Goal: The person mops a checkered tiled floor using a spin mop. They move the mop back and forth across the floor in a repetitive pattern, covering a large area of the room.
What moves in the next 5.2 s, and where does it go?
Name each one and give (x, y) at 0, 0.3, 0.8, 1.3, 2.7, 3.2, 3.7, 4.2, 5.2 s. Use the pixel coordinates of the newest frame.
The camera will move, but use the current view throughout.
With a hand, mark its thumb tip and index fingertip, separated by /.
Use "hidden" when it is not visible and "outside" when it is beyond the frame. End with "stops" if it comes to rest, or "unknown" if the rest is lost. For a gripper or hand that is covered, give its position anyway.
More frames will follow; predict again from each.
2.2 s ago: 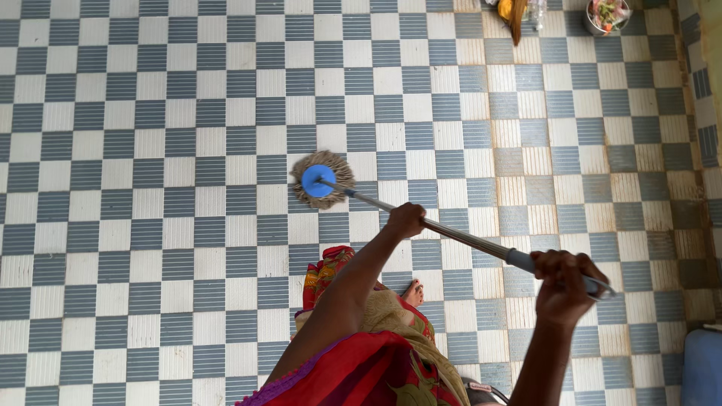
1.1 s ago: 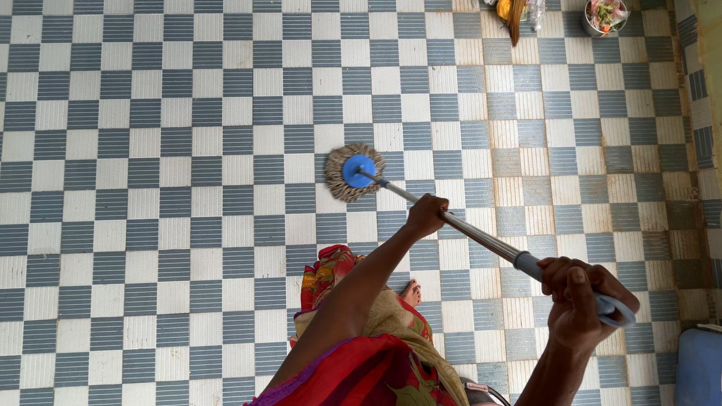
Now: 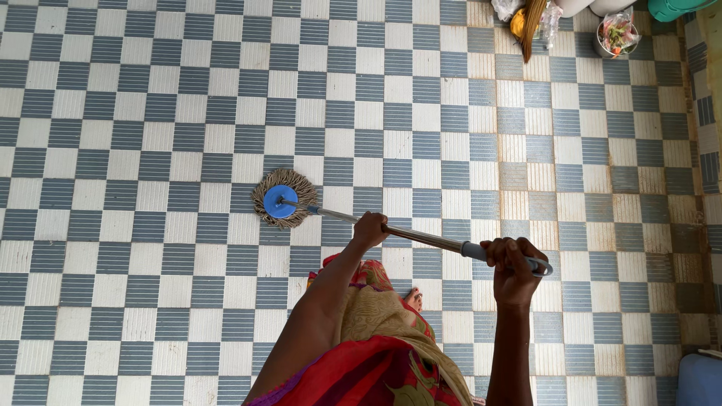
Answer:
spin mop with blue head and metal handle: (396, 231) (413, 222) (476, 212) (461, 186) (460, 138) (421, 131) (395, 126) (424, 106) (416, 115)
left hand: (391, 228)/(385, 227) (402, 219)/(399, 219) (463, 210)/(457, 207) (446, 191)/(441, 189) (447, 151)/(442, 149) (410, 147)/(408, 145) (389, 143)/(387, 143) (419, 126)/(416, 127) (406, 137)/(407, 134)
right hand: (510, 241)/(512, 265) (531, 242)/(530, 268) (587, 261)/(578, 282) (586, 207)/(583, 227) (557, 131)/(551, 156) (525, 112)/(525, 138) (497, 91)/(495, 115) (512, 67)/(501, 96) (531, 85)/(529, 106)

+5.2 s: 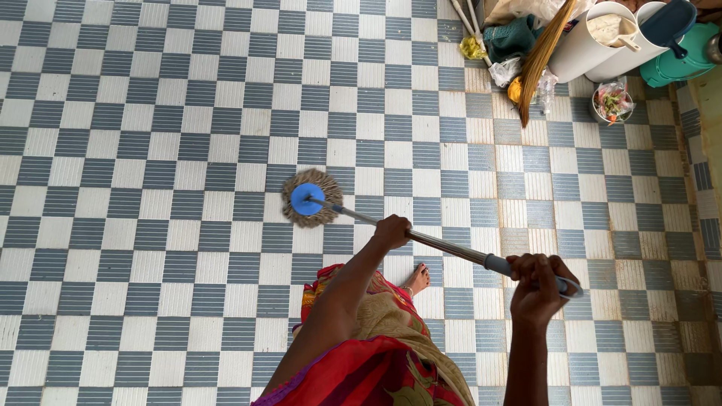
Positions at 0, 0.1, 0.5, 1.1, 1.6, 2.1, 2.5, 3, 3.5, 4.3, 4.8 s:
spin mop with blue head and metal handle: (420, 237) (409, 238) (409, 234) (454, 234) (452, 241) (413, 239) (434, 237) (476, 243) (461, 248) (423, 238) (472, 243)
left hand: (408, 236)/(409, 233) (399, 235)/(396, 235) (399, 232)/(397, 232) (448, 229)/(442, 227) (447, 241)/(440, 235) (402, 241)/(400, 237) (422, 231)/(421, 231) (468, 246)/(457, 238) (455, 252)/(448, 244) (409, 236)/(409, 236) (461, 239)/(456, 237)
right hand: (541, 257)/(539, 280) (525, 249)/(525, 270) (529, 240)/(528, 264) (547, 270)/(535, 300) (587, 276)/(577, 305) (533, 254)/(531, 279) (562, 260)/(556, 290) (590, 286)/(580, 319) (593, 292)/(587, 322) (553, 251)/(547, 277) (588, 286)/(574, 322)

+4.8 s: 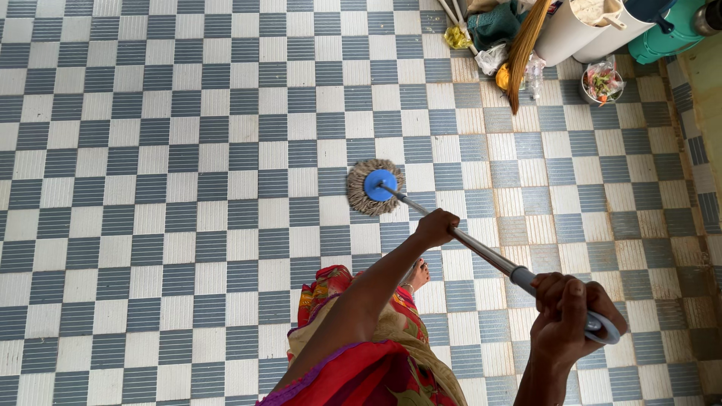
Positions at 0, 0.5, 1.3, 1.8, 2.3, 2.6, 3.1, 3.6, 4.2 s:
spin mop with blue head and metal handle: (464, 238) (458, 244) (397, 233) (435, 227) (464, 240) (446, 243) (413, 238) (456, 227) (477, 235)
left hand: (455, 233)/(450, 232) (451, 243)/(446, 238) (386, 228)/(386, 227) (428, 221)/(426, 222) (461, 242)/(451, 236) (442, 245)/(437, 238) (409, 239)/(401, 236) (456, 220)/(441, 224) (471, 238)/(464, 231)
right hand: (576, 278)/(565, 316) (594, 286)/(582, 317) (504, 244)/(506, 270) (536, 254)/(536, 290) (600, 285)/(583, 319) (589, 280)/(576, 306) (541, 249)/(535, 274) (588, 252)/(576, 289) (614, 271)/(600, 306)

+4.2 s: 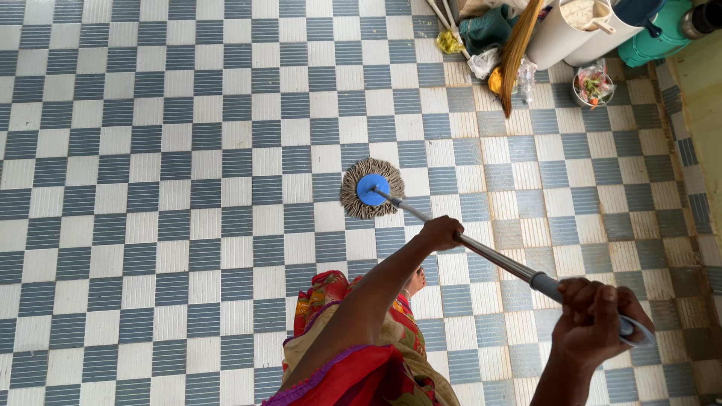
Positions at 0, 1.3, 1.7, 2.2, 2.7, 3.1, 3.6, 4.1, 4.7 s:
spin mop with blue head and metal handle: (470, 244) (430, 236) (455, 242) (428, 238) (396, 238) (428, 235) (446, 243) (384, 239) (409, 235)
left hand: (465, 245)/(458, 238) (421, 230)/(419, 230) (451, 239)/(444, 238) (425, 238)/(418, 236) (387, 236)/(386, 235) (420, 230)/(419, 230) (443, 243)/(439, 238) (377, 235)/(376, 235) (408, 228)/(403, 230)
right hand: (606, 285)/(593, 320) (550, 261)/(542, 296) (568, 284)/(557, 321) (558, 265)/(546, 293) (507, 252)/(510, 280) (542, 268)/(536, 303) (586, 279)/(575, 311) (491, 253)/(489, 276) (516, 257)/(515, 293)

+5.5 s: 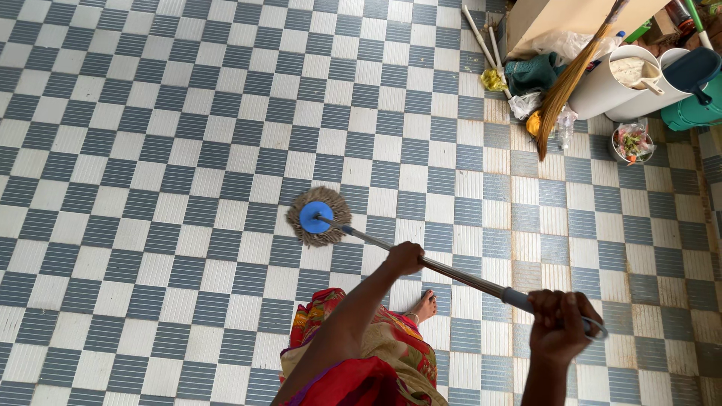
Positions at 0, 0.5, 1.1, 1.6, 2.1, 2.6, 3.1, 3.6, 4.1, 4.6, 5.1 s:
spin mop with blue head and metal handle: (432, 265) (395, 260) (438, 259) (440, 263) (373, 260) (364, 258) (410, 251) (418, 254) (362, 257) (381, 235) (455, 216)
left hand: (423, 265)/(420, 262) (385, 255)/(382, 254) (436, 250)/(425, 254) (434, 264)/(430, 262) (368, 258)/(363, 259) (356, 255)/(356, 251) (413, 241)/(400, 246) (413, 252)/(408, 252) (357, 252)/(353, 253) (373, 232)/(372, 231) (452, 214)/(439, 216)
right hand: (569, 296)/(562, 318) (501, 271)/(500, 294) (554, 289)/(551, 328) (582, 297)/(571, 328) (475, 264)/(473, 285) (456, 259)/(456, 285) (500, 275)/(492, 309) (538, 271)/(532, 304) (457, 255)/(457, 278) (474, 237)/(472, 266) (565, 229)/(555, 261)

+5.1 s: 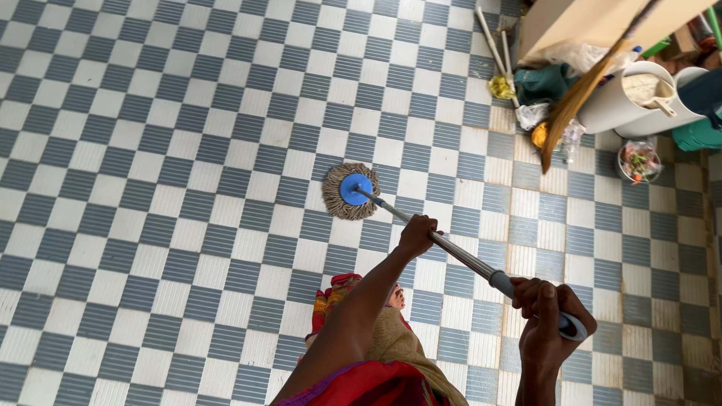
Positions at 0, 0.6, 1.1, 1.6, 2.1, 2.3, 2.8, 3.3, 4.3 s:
spin mop with blue head and metal handle: (443, 242) (499, 246) (475, 238) (397, 206) (380, 187) (400, 186) (459, 218) (439, 205) (355, 174)
left hand: (444, 233)/(431, 234) (482, 244)/(477, 240) (460, 240)/(456, 237) (389, 210)/(384, 209) (378, 192)/(369, 192) (399, 190)/(387, 192) (451, 225)/(446, 222) (431, 213)/(424, 211) (351, 185)/(350, 185)
right hand: (547, 281)/(533, 312) (647, 289)/(624, 321) (615, 278)/(597, 304) (500, 208)/(494, 227) (465, 181)/(461, 206) (486, 189)/(478, 215) (565, 256)/(545, 279) (545, 237)/(527, 261) (442, 148)/(438, 171)

